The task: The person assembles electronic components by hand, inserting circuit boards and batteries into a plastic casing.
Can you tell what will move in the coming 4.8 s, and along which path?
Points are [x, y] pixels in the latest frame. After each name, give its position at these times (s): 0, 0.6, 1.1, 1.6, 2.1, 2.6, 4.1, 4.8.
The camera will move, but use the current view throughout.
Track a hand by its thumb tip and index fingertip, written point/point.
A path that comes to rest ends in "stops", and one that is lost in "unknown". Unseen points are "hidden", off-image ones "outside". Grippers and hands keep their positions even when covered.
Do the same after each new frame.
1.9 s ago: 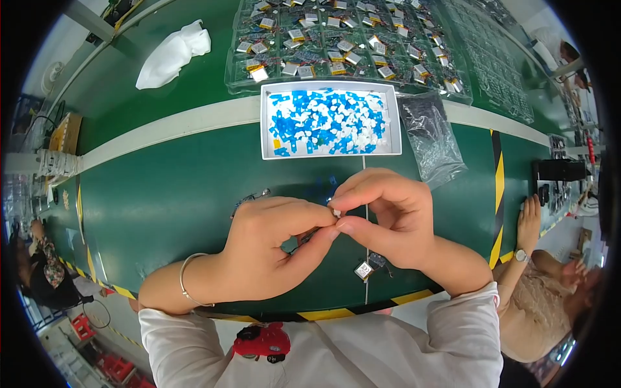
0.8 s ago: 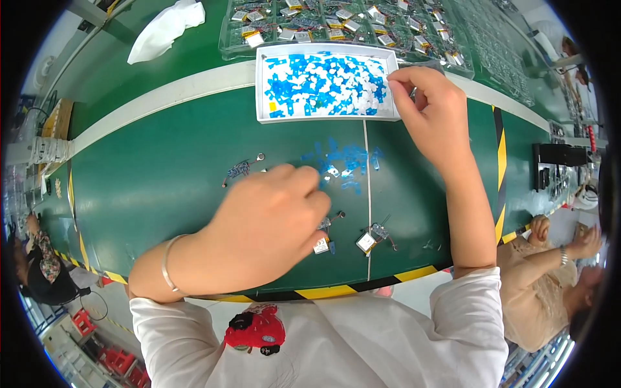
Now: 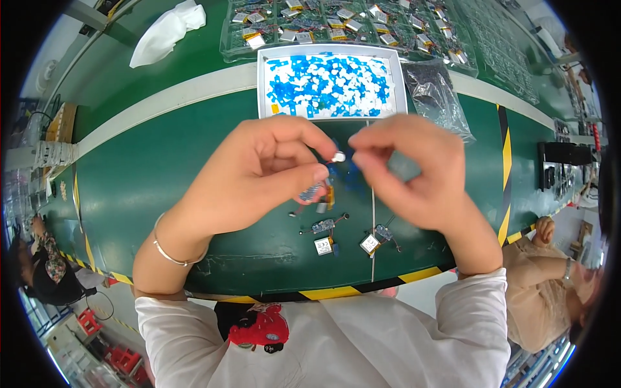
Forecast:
circuit board with wired silver battery: [318, 194] [326, 191] [328, 191] [330, 191] [279, 212] stops
circuit board with wired silver battery: [376, 239] [376, 239] [376, 239] [376, 239] [376, 239] [373, 237] [343, 248] [330, 248]
left hand: [323, 172]/[320, 169] [322, 181]/[323, 179] [318, 186]/[327, 171] [314, 199]/[317, 190] [264, 218]/[279, 190] [331, 258]/[350, 233] [340, 239]/[346, 236] [341, 252]/[346, 247]
right hand: [366, 154]/[363, 143] [342, 174]/[341, 165] [339, 174]/[346, 170] [416, 87]/[412, 74] [409, 241]/[408, 230] [401, 245]/[402, 240] [350, 226]/[350, 216] [359, 233]/[364, 230]

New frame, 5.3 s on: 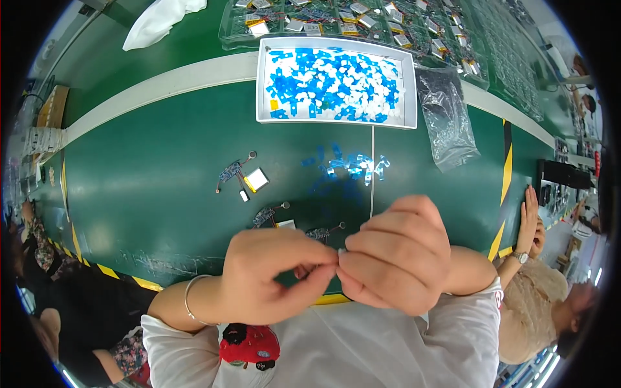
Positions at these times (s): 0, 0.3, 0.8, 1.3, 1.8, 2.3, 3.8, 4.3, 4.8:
circuit board with wired silver battery: [303, 271] [332, 264] [328, 274] [337, 278] [227, 169] [192, 149] [243, 178] stops
left hand: [325, 268]/[328, 259] [322, 277]/[325, 270] [319, 271]/[322, 267] [330, 288]/[330, 283] [217, 187]/[221, 182] [175, 128]/[182, 124] [284, 231]/[287, 220] [280, 224]/[287, 213] [291, 236]/[296, 224]
right hand: [345, 257]/[351, 252] [346, 256]/[350, 251] [346, 261]/[347, 256] [346, 278]/[354, 274] [413, 70]/[409, 58] [387, 32]/[389, 27] [297, 219]/[300, 210] [285, 220]/[288, 207] [312, 229]/[308, 217]

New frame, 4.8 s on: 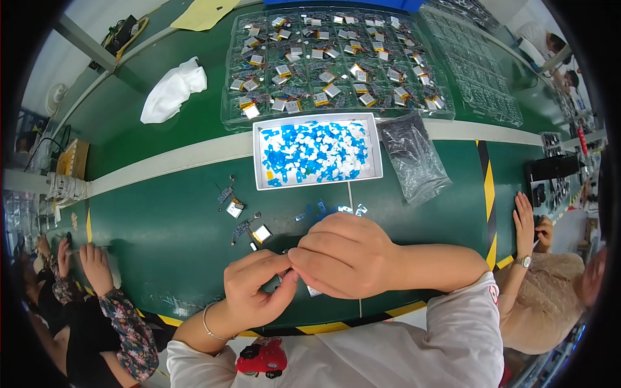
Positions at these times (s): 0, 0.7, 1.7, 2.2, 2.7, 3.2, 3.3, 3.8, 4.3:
circuit board with wired silver battery: [285, 273] [302, 263] [301, 230] stops
circuit board with wired silver battery: hidden hidden hidden [349, 99] [296, 239] [287, 248] [286, 247] [292, 253] [270, 262]
left hand: [292, 272]/[295, 262] [297, 267]/[300, 255] [261, 225]/[261, 206] [281, 237]/[282, 225] [284, 245]/[288, 221] [275, 235]/[287, 229] [274, 235]/[286, 229] [296, 253]/[302, 246] [289, 250]/[293, 245]
right hand: [305, 265]/[299, 255] [331, 187]/[333, 185] [353, 97]/[353, 93] [348, 109]/[348, 101] [308, 227]/[310, 227] [320, 231]/[300, 219] [319, 235]/[301, 223] [304, 238]/[293, 232] [299, 244]/[298, 234]

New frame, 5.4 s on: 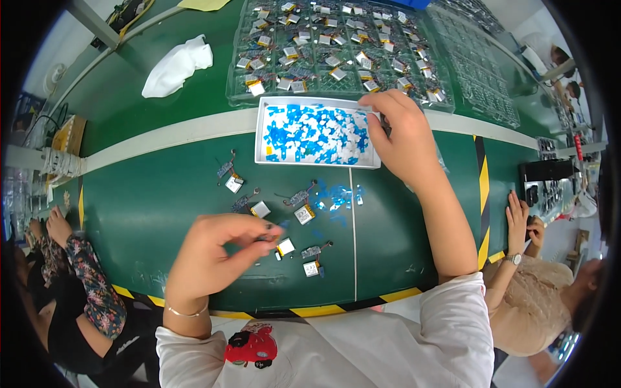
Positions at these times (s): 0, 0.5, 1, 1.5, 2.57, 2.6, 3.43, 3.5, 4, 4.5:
circuit board with wired silver battery: [270, 235] [217, 230] [207, 234] stops
circuit board with wired silver battery: hidden [316, 81] [328, 77] [301, 234] [276, 234] [276, 234] [185, 190] [186, 193] [249, 281] [246, 284]
circuit board with wired silver battery: hidden hidden hidden hidden hidden hidden hidden hidden [308, 75] [282, 146]
left hand: [265, 249]/[272, 234] [212, 224]/[211, 217] [218, 173]/[217, 159] [290, 235]/[296, 222] [270, 236]/[281, 224] [271, 235]/[282, 223] [179, 198]/[178, 189] [177, 202]/[176, 195] [253, 278]/[248, 271] [253, 210]/[241, 180]
right hand: [373, 115]/[372, 111] [317, 80]/[323, 78] [331, 72]/[332, 64] [307, 210]/[289, 205] [284, 218]/[280, 214] [284, 218]/[281, 214] [335, 85]/[331, 78] [323, 76]/[321, 70] [318, 66]/[320, 65] [277, 129]/[275, 120]

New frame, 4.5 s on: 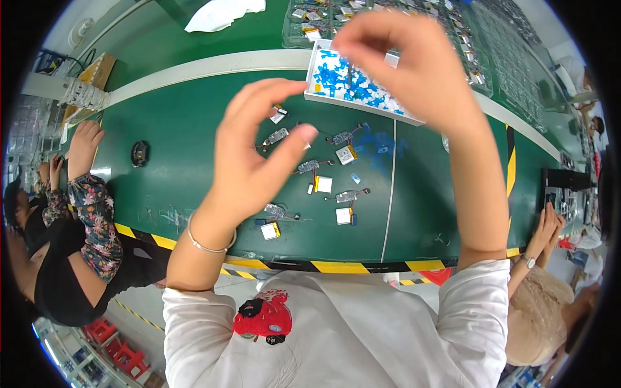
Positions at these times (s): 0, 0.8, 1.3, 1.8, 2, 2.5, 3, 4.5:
circuit board with wired silver battery: [349, 70] [333, 149] [324, 191] [334, 205] [351, 198] [332, 187] [337, 191] [369, 162]
left hand: [306, 130]/[302, 94] [324, 183]/[326, 172] [314, 168]/[317, 164] [329, 190]/[329, 186] [346, 184]/[350, 181] [349, 188]/[352, 185] [351, 188]/[350, 188] [304, 176]/[313, 150]
right hand: [348, 51]/[346, 45] [334, 175]/[328, 161] [339, 175]/[337, 157] [343, 181]/[343, 170] [366, 176]/[372, 165] [361, 175]/[361, 167] [365, 174]/[368, 173] [377, 168]/[376, 160]

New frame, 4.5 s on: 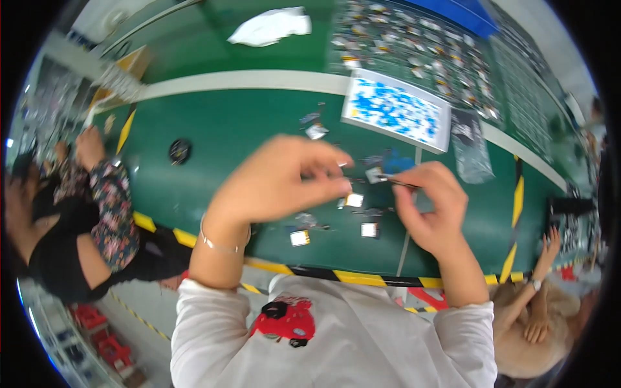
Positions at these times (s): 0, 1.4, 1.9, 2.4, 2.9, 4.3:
circuit board with wired silver battery: [396, 181] [416, 202] [405, 207] [421, 212] [420, 215] [405, 199]
round black plastic casing: [180, 151] [381, 190] [373, 191] [377, 205] [377, 201] [373, 184]
left hand: [338, 189]/[346, 168] [380, 195]/[389, 173] [376, 187]/[385, 182] [376, 208]/[393, 192] [372, 207]/[393, 189] [380, 191]/[393, 178]
right hand: [402, 188]/[402, 180] [401, 194]/[409, 190] [393, 200]/[399, 196] [402, 216]/[411, 210] [402, 211]/[413, 207] [397, 196]/[401, 186]

